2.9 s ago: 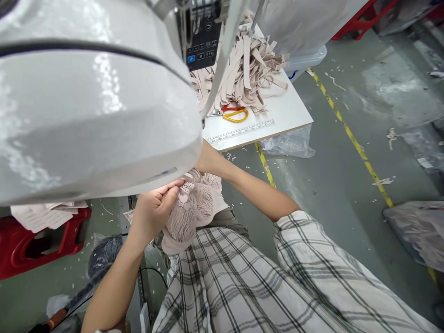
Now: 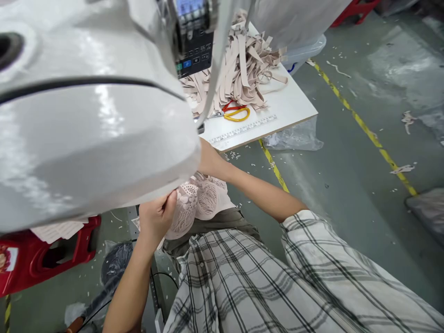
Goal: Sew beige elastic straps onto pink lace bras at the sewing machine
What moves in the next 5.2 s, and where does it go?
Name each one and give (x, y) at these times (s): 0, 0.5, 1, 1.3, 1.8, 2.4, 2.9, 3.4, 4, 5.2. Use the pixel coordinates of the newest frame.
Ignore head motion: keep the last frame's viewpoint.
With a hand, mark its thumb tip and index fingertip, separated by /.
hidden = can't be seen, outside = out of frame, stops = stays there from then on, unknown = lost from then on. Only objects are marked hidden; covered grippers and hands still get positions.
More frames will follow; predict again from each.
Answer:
pink lace bra: (196, 202) (194, 202) (195, 200) (197, 199) (214, 217) (205, 206) (209, 204) (208, 218) (207, 232) (202, 228)
beige elastic strap: hidden hidden hidden hidden (192, 172) (259, 157) (227, 175) (214, 218) (202, 217) (194, 227)
left hand: (173, 194)/(177, 186) (158, 196)/(161, 190) (163, 191)/(162, 186) (166, 189)/(165, 190) (202, 210)/(207, 209) (166, 214)/(162, 215) (176, 205)/(178, 200) (204, 221)/(206, 221) (192, 225)/(195, 220) (190, 220)/(193, 220)
right hand: (181, 156)/(179, 156) (177, 156)/(178, 156) (180, 155)/(178, 154) (181, 154)/(178, 152) (190, 161)/(196, 163) (275, 137)/(280, 139) (235, 175)/(238, 174) (210, 226)/(208, 217) (210, 227)/(209, 225) (199, 230)/(192, 232)

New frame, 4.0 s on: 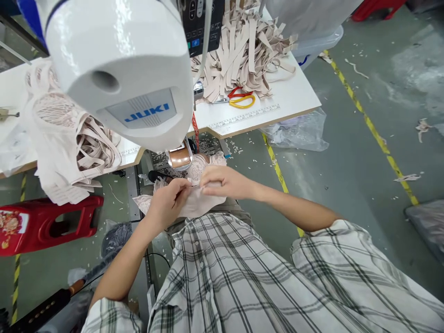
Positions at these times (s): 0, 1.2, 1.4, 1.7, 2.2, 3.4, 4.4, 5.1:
pink lace bra: (199, 196) (194, 190) (194, 190) (198, 184) (199, 184) (192, 177) (196, 168) (199, 167)
beige elastic strap: (196, 183) (188, 189) (188, 184) (192, 170) (194, 173) hidden hidden hidden
left hand: (187, 189)/(190, 187) (185, 183)/(188, 185) (185, 181)/(190, 180) (185, 180)/(188, 179) (191, 176)/(191, 178) (171, 171)/(179, 160) (175, 166)/(178, 160) (175, 168)/(178, 160)
right hand: (202, 190)/(201, 191) (192, 191)/(186, 193) (192, 186)/(186, 186) (196, 166)/(194, 170) (197, 175)/(193, 178) (186, 159)/(180, 155) (189, 146)/(179, 145) (186, 144)/(175, 142)

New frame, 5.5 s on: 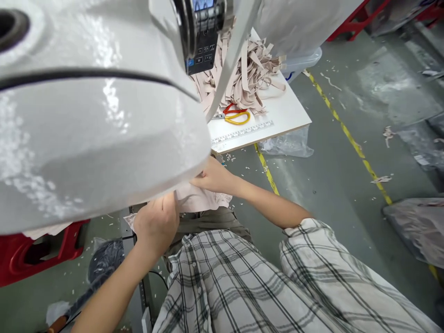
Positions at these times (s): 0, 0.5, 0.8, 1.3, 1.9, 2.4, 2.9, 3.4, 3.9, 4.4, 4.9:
pink lace bra: (198, 197) (194, 197) (195, 209) (158, 234) (190, 223) (193, 221) (199, 215) (206, 210) (195, 222) (193, 221) (188, 221)
beige elastic strap: hidden hidden hidden (153, 209) (169, 207) (176, 205) (175, 207) (174, 209) (172, 212) (173, 215) (170, 210)
red and yellow scissors: (233, 115) (233, 115) (233, 115) (233, 115) (233, 115) (233, 115) (233, 115) (232, 122) (224, 227) (197, 230) (198, 232)
left hand: (174, 198)/(174, 187) (168, 202)/(163, 193) (178, 212)/(179, 206) (135, 225)/(138, 223) (169, 216)/(174, 209) (175, 211)/(180, 213) (178, 206)/(182, 212) (181, 210)/(183, 221) (173, 211)/(180, 218) (174, 219)/(180, 223) (169, 210)/(174, 220)
right hand: (188, 174)/(178, 170) (189, 177)/(185, 163) (197, 207)/(204, 210) (155, 211)/(158, 210) (177, 212)/(172, 202) (180, 209)/(179, 205) (183, 208)/(180, 207) (234, 122)/(230, 115) (231, 226)/(224, 209) (203, 227)/(196, 213) (205, 232)/(198, 213)

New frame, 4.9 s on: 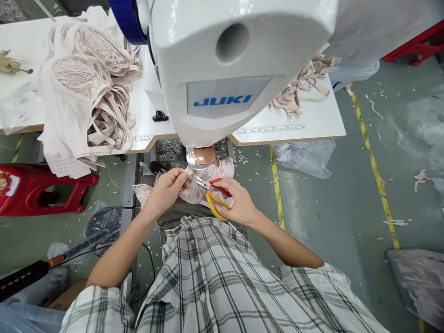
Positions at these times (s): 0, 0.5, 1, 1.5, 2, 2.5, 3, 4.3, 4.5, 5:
pink lace bra: (203, 187) (203, 185) (207, 187) (216, 185) (219, 167) (217, 165) (217, 164) (220, 164) (221, 162) (222, 172)
beige elastic strap: (188, 173) (186, 172) (184, 175) (221, 172) hidden hidden hidden hidden hidden (218, 137)
red and yellow scissors: (214, 193) (213, 192) (256, 126) (273, 113) stops
left hand: (188, 172)/(189, 184) (185, 171)/(186, 182) (178, 171)/(183, 168) (217, 181)/(208, 193) (202, 165)/(203, 158) (197, 158)/(198, 154) (199, 158)/(199, 156) (202, 158)/(202, 154) (203, 160)/(203, 154) (196, 166)/(199, 162)
right hand: (213, 204)/(211, 186) (214, 197)/(209, 184) (255, 134)/(256, 127) (222, 179)/(209, 180) (213, 135)/(214, 136) (209, 129)/(209, 130) (208, 129)/(208, 130) (218, 126)/(216, 128) (221, 126)/(219, 128) (221, 140)/(219, 145)

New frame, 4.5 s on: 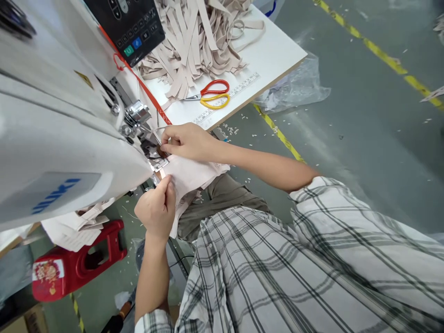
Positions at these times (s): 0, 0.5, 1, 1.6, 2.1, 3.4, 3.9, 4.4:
pink lace bra: (189, 176) (192, 187) (202, 204) (204, 198) (204, 199) (208, 220) (197, 220) (194, 216)
beige elastic strap: hidden (169, 158) (215, 203) (218, 198) (166, 189) hidden hidden hidden
beige elastic strap: hidden hidden hidden hidden hidden (183, 161) (208, 180) (199, 177)
left hand: (170, 185)/(170, 177) (164, 197)/(167, 189) (197, 209)/(196, 205) (210, 224)/(213, 218) (154, 204)/(159, 204) (198, 207)/(201, 211) (191, 202)/(189, 217) (186, 203)/(190, 214)
right hand: (166, 146)/(167, 148) (171, 162)/(176, 163) (208, 223)/(203, 226) (218, 195)/(205, 196) (252, 187)/(252, 184) (192, 150)/(188, 152) (198, 190)/(198, 189) (195, 185)/(196, 187)

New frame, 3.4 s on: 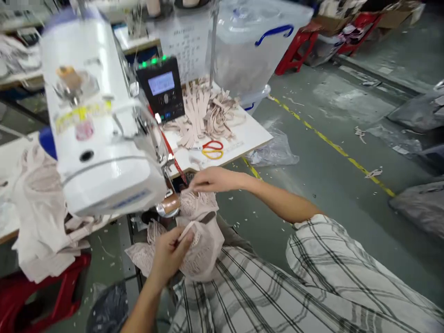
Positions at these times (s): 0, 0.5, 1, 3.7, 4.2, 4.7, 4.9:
pink lace bra: (200, 246) (190, 246) (187, 241) (182, 222) (182, 216) stops
beige elastic strap: (186, 191) (202, 211) (197, 206) hidden hidden hidden hidden
left hand: (194, 231)/(194, 238) (187, 227)/(182, 242) (183, 228)/(183, 240) (168, 210)/(173, 204) (165, 213)/(169, 208) (166, 215)/(170, 208) (163, 218)/(160, 207)
right hand: (195, 185)/(191, 186) (194, 218)/(194, 218) (194, 212)/(194, 215) unknown

